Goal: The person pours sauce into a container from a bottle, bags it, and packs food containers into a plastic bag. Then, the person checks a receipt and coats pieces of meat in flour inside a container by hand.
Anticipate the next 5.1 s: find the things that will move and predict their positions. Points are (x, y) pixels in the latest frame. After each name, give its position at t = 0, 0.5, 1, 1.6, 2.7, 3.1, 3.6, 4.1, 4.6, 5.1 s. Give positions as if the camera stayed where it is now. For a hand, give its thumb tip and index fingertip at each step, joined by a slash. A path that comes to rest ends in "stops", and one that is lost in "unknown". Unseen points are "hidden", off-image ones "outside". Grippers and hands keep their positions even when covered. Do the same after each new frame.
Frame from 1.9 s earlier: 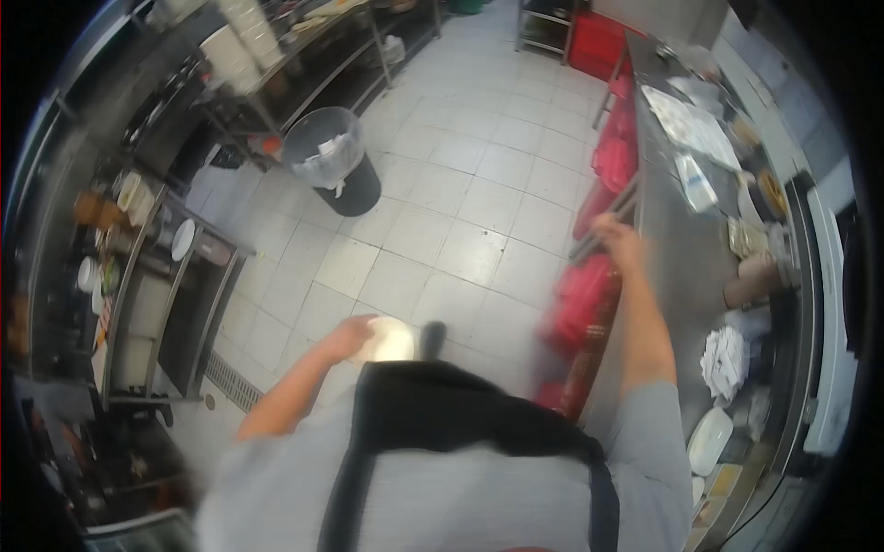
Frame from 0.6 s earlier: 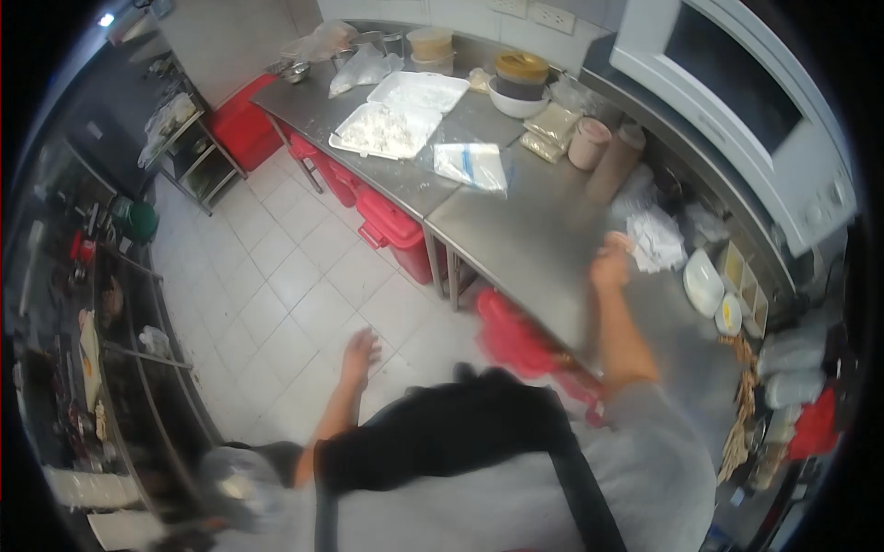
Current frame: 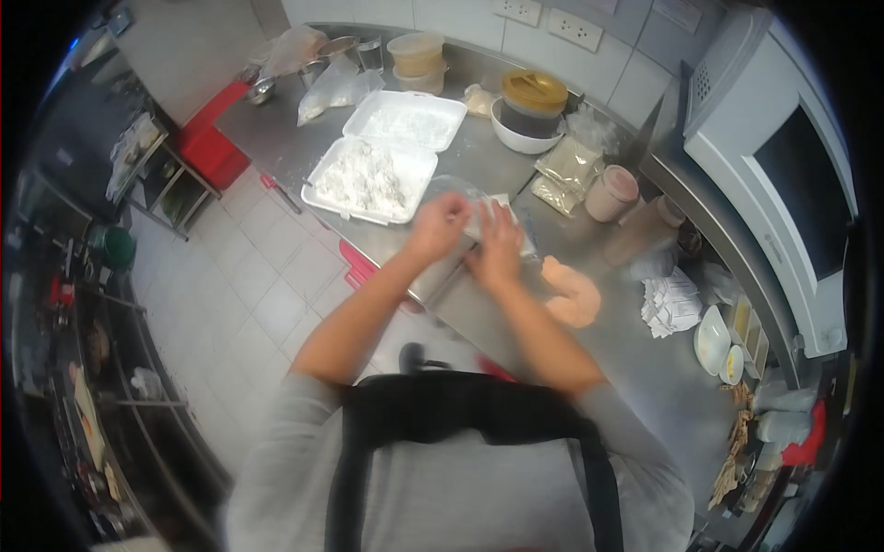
blue and white pack of plastic bags: (483, 221) (544, 210) (266, 131) stops
left hand: (467, 217)/(460, 203) (432, 212)/(420, 153) (249, 130)/(248, 127) (342, 147)/(344, 150) (341, 129)/(352, 121) (343, 136)/(351, 129) (343, 138)/(359, 137) (337, 138)/(350, 144) (340, 135)/(353, 141) (342, 130)/(354, 136)
right hand: (475, 245)/(486, 208) (545, 202)/(550, 193) (435, 222)/(441, 209) (426, 183)/(440, 189) (445, 171)/(449, 167) (436, 171)/(447, 167) (436, 187)/(448, 192) (430, 174)/(442, 177) (438, 169)/(448, 170) (444, 174)/(449, 177)

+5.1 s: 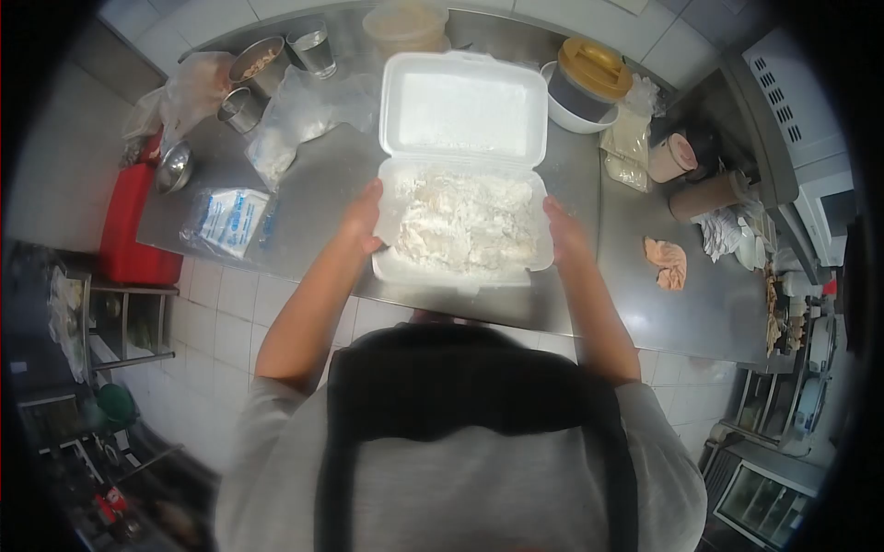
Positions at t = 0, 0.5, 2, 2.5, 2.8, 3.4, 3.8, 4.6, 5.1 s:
left hand: (381, 181)/(391, 179) (387, 192)/(395, 190) (390, 198)/(389, 186) (425, 240)/(402, 209) (414, 208)/(397, 183) (412, 218)/(408, 186) (392, 231)/(392, 202) (391, 232)/(391, 205) (433, 197)/(415, 181)
right hand: (548, 198)/(539, 192) (555, 196)/(547, 192) (544, 200)/(544, 188) (517, 220)/(521, 201) (511, 262)/(518, 236) (531, 226)/(527, 215) (534, 190)/(532, 181) (472, 205)/(453, 197) (477, 175)/(485, 181)

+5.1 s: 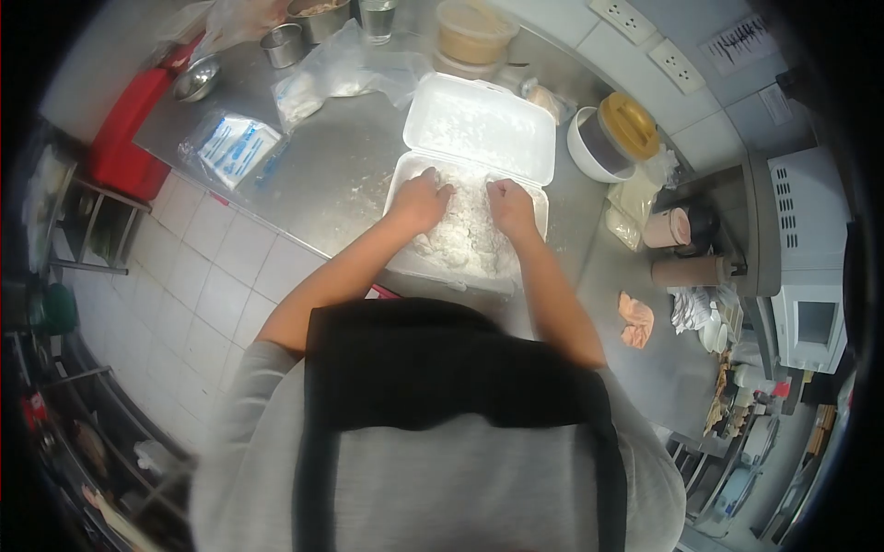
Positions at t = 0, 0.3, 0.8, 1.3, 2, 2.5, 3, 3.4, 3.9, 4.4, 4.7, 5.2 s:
flour-coated piece of meat: hidden hidden hidden hidden hidden hidden hidden (487, 197) (486, 197) (489, 198) (492, 198) (508, 190)
left hand: (444, 190)/(431, 170) (448, 174)/(440, 175) (457, 170)/(457, 167) (452, 177)/(453, 171) (466, 169)/(467, 183) (469, 171)/(476, 184) (471, 174)/(473, 183) (480, 188)/(478, 188) (480, 197)/(476, 189) (475, 200)/(476, 192) stops
right hand: (491, 184)/(495, 192) (494, 175)/(494, 194) (487, 173)/(479, 181) (491, 163)/(473, 180) (500, 190)/(484, 186) (499, 193)/(483, 192) (493, 204)/(483, 196) (489, 201)/(485, 194) (488, 199)/(485, 197) (489, 198)/(484, 195) (493, 193)/(488, 193) (511, 189)/(505, 181)

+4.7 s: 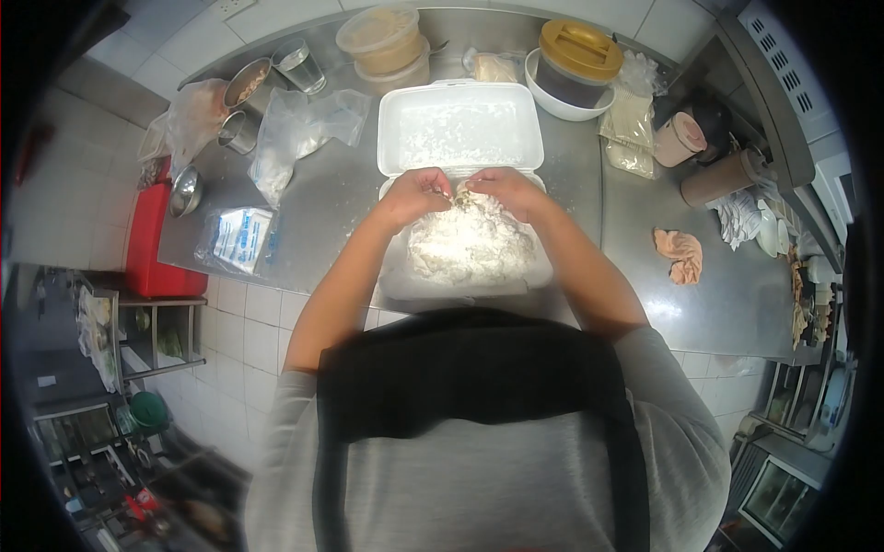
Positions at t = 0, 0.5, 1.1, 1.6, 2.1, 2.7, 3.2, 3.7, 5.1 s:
flour-coated piece of meat: (466, 193) (477, 179) (487, 196) (454, 121) (444, 128) stops
left hand: (447, 207)/(447, 198) (446, 207)/(445, 198) (428, 197)/(428, 180) (377, 219)/(378, 200) (421, 194)/(419, 191) (426, 201)/(422, 183) (427, 218)/(425, 187) (440, 217)/(433, 183) (440, 223)/(423, 170)
right hand: (467, 188)/(465, 188) (480, 177)/(473, 170) (505, 210)/(487, 200) (454, 117)/(446, 109) (478, 176)/(479, 181) (438, 187)/(442, 197) (437, 185)/(439, 194) (461, 185)/(459, 197) (453, 234)/(446, 188)

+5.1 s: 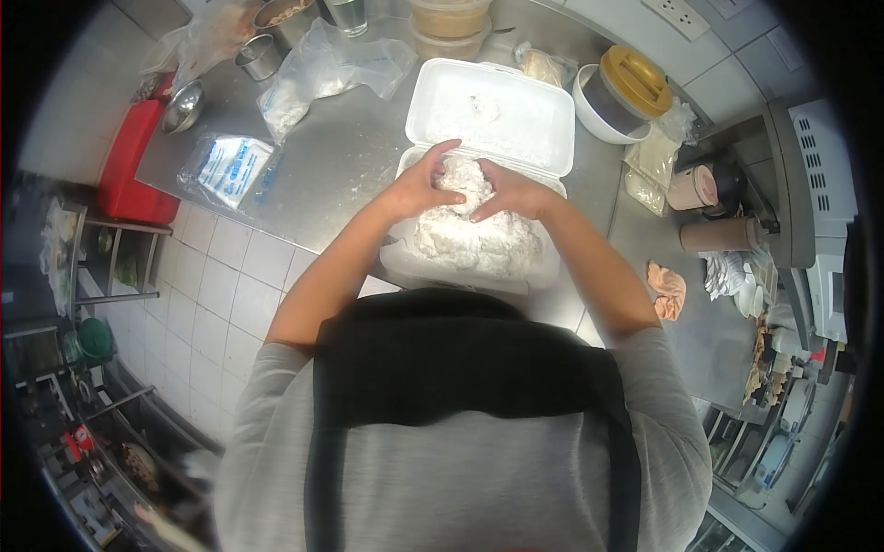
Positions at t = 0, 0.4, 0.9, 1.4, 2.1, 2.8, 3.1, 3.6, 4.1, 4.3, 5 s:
flour-coated piece of meat: hidden hidden hidden (517, 208) (506, 218) (494, 222) (495, 224) (505, 236) (513, 221) (525, 202) (508, 138)
left hand: (463, 201)/(457, 143) (457, 204)/(455, 145) (453, 199)/(450, 144) (501, 196)/(506, 191) (495, 203)/(484, 212) (487, 197)/(478, 203) (480, 200)/(474, 202) (478, 237)/(493, 227) (475, 272)/(494, 257) (477, 266)/(495, 252) (464, 224)/(482, 204)
right hand: (474, 216)/(472, 168) (472, 201)/(461, 166) (485, 181)/(480, 159) (505, 221)/(513, 205) (500, 221)/(498, 219) (488, 231)/(482, 213) (491, 222)/(480, 213) (495, 217)/(487, 215) (501, 209)/(495, 202) (520, 188)/(509, 177) (523, 182)/(517, 180)

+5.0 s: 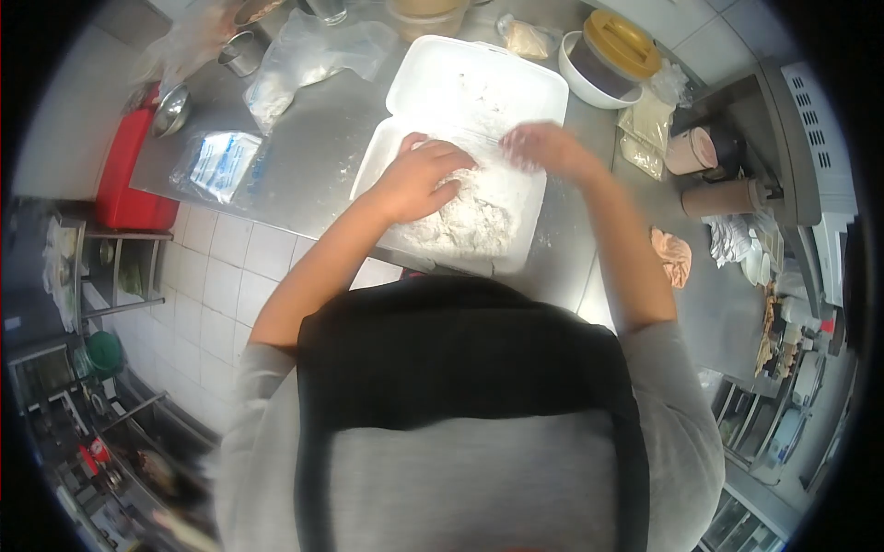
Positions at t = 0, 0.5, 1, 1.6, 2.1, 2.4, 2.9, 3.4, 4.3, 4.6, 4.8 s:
large flour-coated clump of meat: hidden (485, 212) (479, 211) (481, 195) (465, 191) (459, 184) (460, 173) hidden hidden hidden hidden
left hand: (453, 193)/(470, 171) (463, 224)/(474, 203) (465, 227)/(469, 203) (464, 216)/(470, 184) (458, 222)/(475, 177) (445, 201)/(465, 179) (448, 183)/(469, 162) (400, 208)/(376, 179) (403, 199)/(397, 177) stops
right hand: (511, 147)/(505, 146) (492, 229)/(488, 204) (486, 211)/(480, 209) (490, 190)/(484, 190) (468, 211)/(470, 195) (469, 213)/(468, 195) (481, 205)/(483, 182) (529, 207)/(530, 190) (513, 206)/(516, 186) stops

